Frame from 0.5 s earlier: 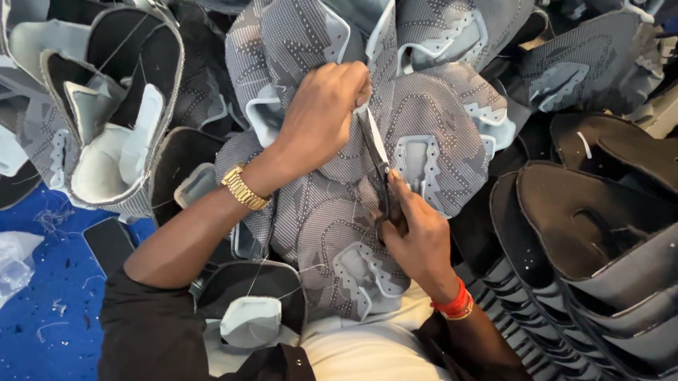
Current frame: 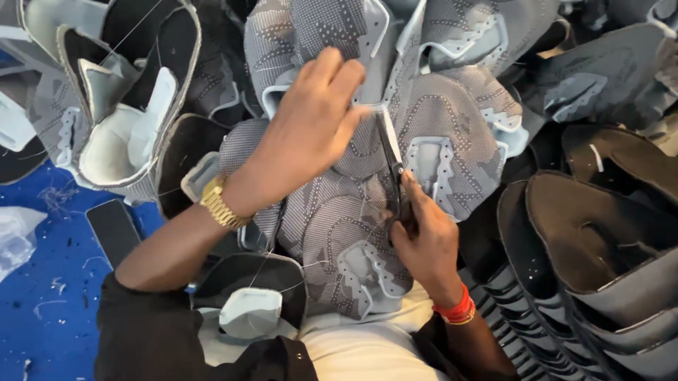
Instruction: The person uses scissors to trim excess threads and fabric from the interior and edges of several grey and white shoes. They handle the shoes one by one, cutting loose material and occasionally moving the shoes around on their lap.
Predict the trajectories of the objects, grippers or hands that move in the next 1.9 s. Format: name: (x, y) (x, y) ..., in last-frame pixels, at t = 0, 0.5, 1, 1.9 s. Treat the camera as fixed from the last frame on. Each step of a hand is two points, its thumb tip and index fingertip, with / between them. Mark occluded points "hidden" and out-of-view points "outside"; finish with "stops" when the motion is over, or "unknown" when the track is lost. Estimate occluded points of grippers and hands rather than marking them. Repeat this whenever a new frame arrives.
left hand: (364, 113)/(357, 84) (343, 115)/(346, 110) (337, 108)/(342, 99) (339, 121)/(310, 46)

